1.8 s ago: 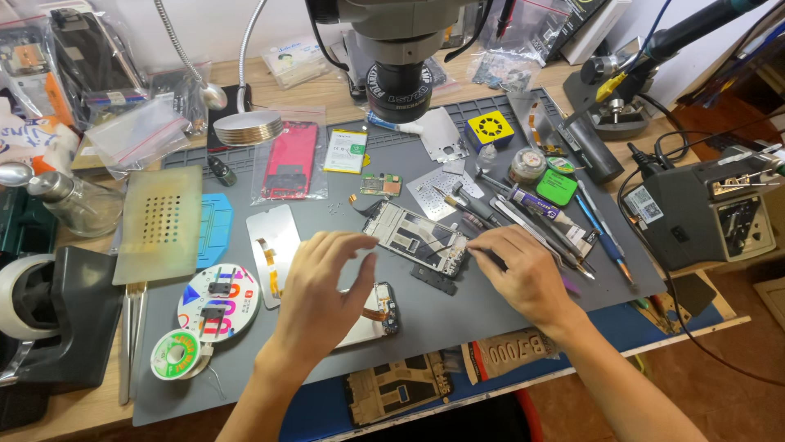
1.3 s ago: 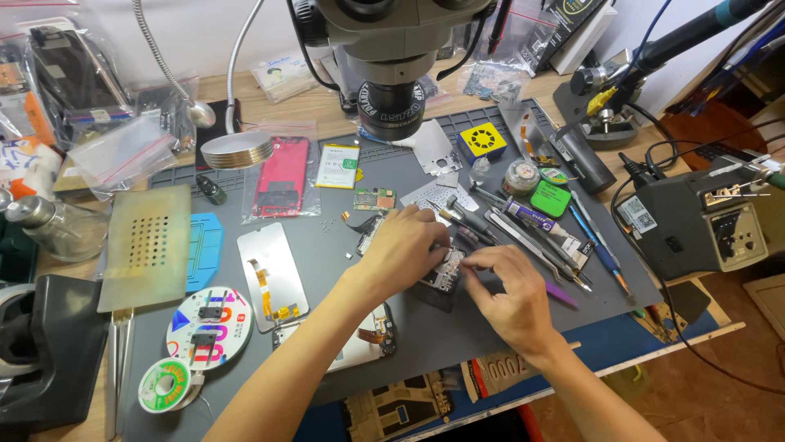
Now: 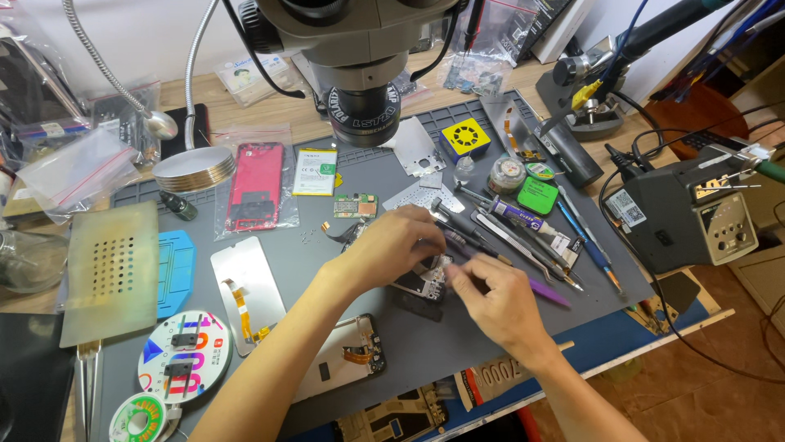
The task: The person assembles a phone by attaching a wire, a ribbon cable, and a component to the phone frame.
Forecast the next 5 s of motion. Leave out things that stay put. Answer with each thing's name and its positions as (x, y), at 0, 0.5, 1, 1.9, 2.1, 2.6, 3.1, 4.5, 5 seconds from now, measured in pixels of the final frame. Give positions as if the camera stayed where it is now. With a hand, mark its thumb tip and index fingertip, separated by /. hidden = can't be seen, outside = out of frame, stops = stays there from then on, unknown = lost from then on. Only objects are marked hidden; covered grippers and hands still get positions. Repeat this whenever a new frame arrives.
left hand: (440, 251)/(443, 249) (435, 247)/(438, 252) (432, 247)/(436, 250) (439, 250)/(441, 245) (431, 252)/(435, 247) (431, 267)/(435, 262) (432, 260)/(422, 257) (228, 410)/(228, 397) (255, 253)/(250, 238)
right hand: (445, 265)/(452, 287) (453, 268)/(450, 264) (451, 269)/(446, 259) (447, 268)/(449, 267) (451, 268)/(451, 264) (450, 276)/(452, 274) (450, 273)/(451, 272) (458, 283)/(459, 275) (457, 275)/(457, 268)

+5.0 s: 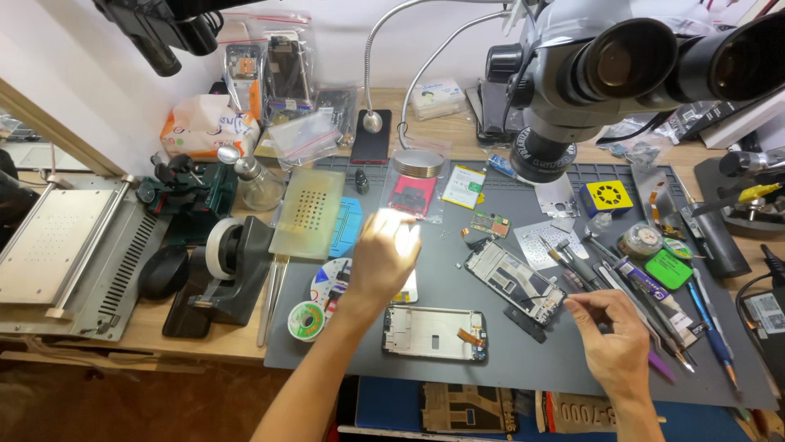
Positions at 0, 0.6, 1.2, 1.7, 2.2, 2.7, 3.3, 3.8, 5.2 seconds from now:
red phone back cover in clear bag: (412, 194) (417, 167) (405, 180) (433, 186) stops
green and white solder wire spool: (305, 320) (305, 320) (305, 320) (305, 320) (304, 322) (276, 306) (292, 279) (265, 292) (263, 300)
round white holder with colorful print: (331, 282) (331, 282) (331, 282) (331, 282) (331, 282) (331, 282) (331, 282) (339, 288) (313, 288)
left hand: (414, 232)/(413, 220) (407, 197)/(408, 200) (381, 187)/(382, 188) (424, 227)/(423, 205) (320, 336)/(302, 304) (284, 323)/(275, 289) (350, 316)/(323, 288) (337, 321)/(292, 292) (338, 311)/(316, 282)
right hand: (569, 306)/(571, 300) (547, 260)/(548, 258) (548, 247)/(552, 247) (560, 251)/(567, 252) (558, 252)/(568, 252) (555, 254)/(563, 253) (552, 254)/(558, 257) (548, 256)/(553, 258) (546, 255)/(550, 254)

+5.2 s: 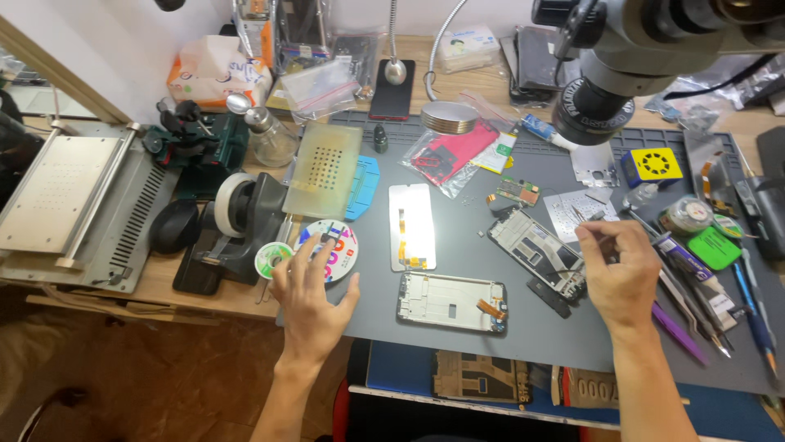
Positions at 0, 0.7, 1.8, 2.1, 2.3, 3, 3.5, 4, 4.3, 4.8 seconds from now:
silver display panel with orange ribbon cable: (412, 227) (416, 219) (397, 216) stops
white phone frame with copper ribbon cable: (451, 303) (451, 303) (439, 290) stops
blue-lined desk drawer: (570, 383) (570, 383) (570, 383) (570, 383) (570, 383) (589, 386) (597, 430) outside stops
white B-7000 glue tube: (592, 389) (592, 389) (592, 389) (592, 389) (592, 389) (592, 389) (592, 389) outside outside outside
left hand: (353, 275)/(331, 244) (434, 258)/(405, 205) (438, 290)/(444, 270) (427, 295)/(431, 280) (425, 292)/(429, 280) (414, 286)/(419, 272) (418, 283)/(416, 268) (419, 283)/(416, 264) stops
right hand: (582, 229)/(586, 228) (592, 224)/(597, 226) (649, 229)/(645, 231) (579, 239)/(584, 220) (599, 250)/(613, 230) (534, 417)/(549, 420) outside outside outside outside

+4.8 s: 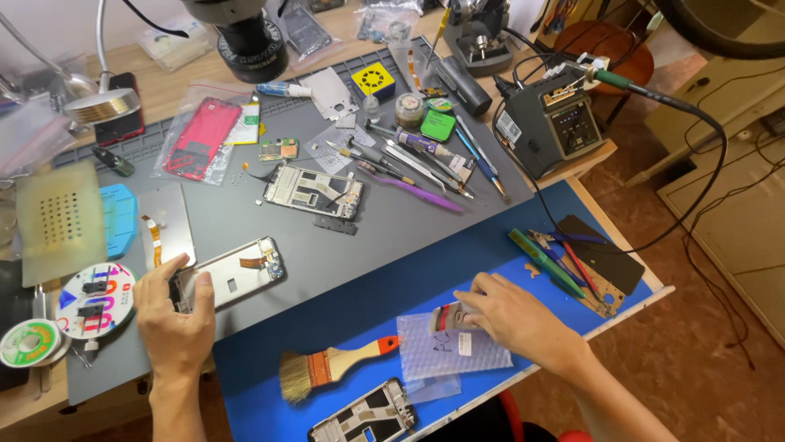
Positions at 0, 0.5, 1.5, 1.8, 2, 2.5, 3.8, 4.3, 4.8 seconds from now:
white B-7000 glue tube: (472, 319) (430, 294) stops
thin black antenna wire: (335, 199) (335, 199) (335, 199) (335, 199) (335, 199) (335, 199) (257, 234) (254, 229) (254, 227)
left hand: (200, 277)/(184, 259) (201, 278)/(181, 258) (211, 276)/(195, 252) (209, 277)/(192, 253) (208, 277)/(190, 252) (206, 277)/(190, 253) (265, 269)/(249, 274) (252, 268)/(249, 274) (262, 272)/(257, 278)
right hand: (468, 324)/(460, 305) (422, 270)/(413, 259) (342, 161)/(352, 164) (342, 148)/(348, 150) (342, 160)/(353, 164) (323, 136)/(329, 136) (257, 244)/(267, 254) (259, 257)/(265, 257) (267, 251)/(273, 255)

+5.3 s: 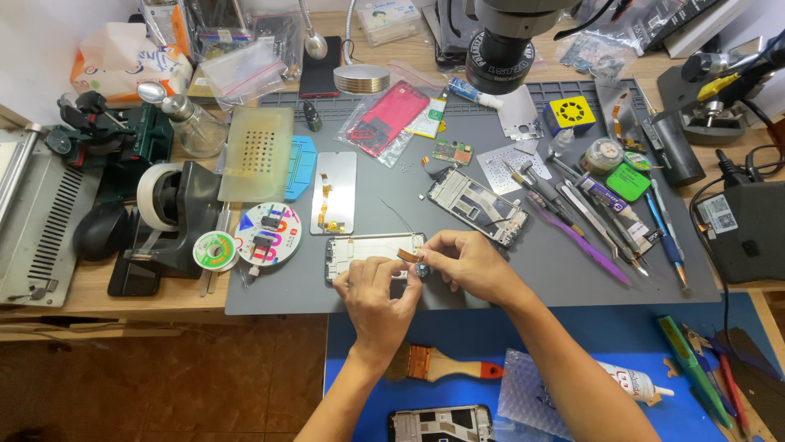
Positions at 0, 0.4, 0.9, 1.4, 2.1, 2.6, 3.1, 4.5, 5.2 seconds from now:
thin black antenna wire: (404, 221) (418, 214) (419, 210) (420, 210) (420, 210) (419, 210) (425, 203) (390, 215) (389, 217)
left hand: (410, 268)/(407, 272) (403, 282)/(405, 275) (401, 285)/(406, 276) (400, 284)/(405, 276) (399, 284)/(406, 274) (399, 283)/(406, 274) (427, 289)/(423, 265) (408, 287)/(407, 276) (407, 283)/(406, 278)
right hand: (421, 256)/(420, 259) (428, 246)/(431, 256) (431, 242)/(436, 250) (433, 244)/(437, 252) (432, 245)/(436, 254) (431, 243)/(436, 252) (438, 234)/(441, 243) (419, 247)/(425, 255) (424, 244)/(427, 252)

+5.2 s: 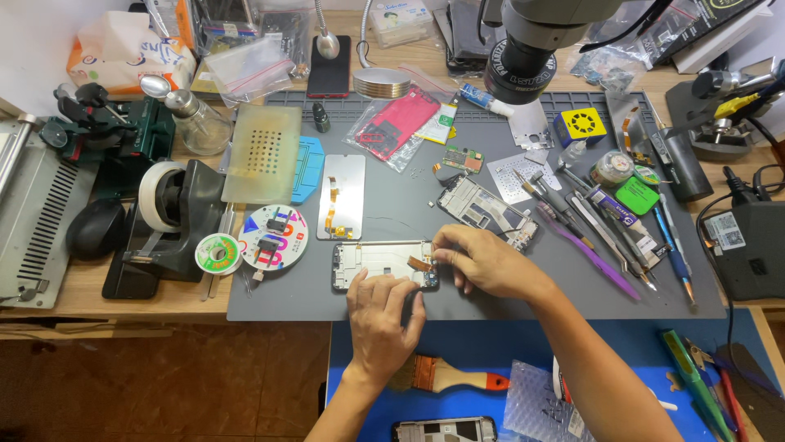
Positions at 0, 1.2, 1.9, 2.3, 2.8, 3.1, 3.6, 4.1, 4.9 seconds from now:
left hand: (417, 293)/(416, 287) (415, 294)/(420, 287) (415, 294)/(423, 281) (414, 297)/(427, 280) (418, 299)/(427, 279) (419, 299)/(427, 277) (417, 299)/(429, 277) (415, 297)/(429, 278) (419, 295)/(423, 282)

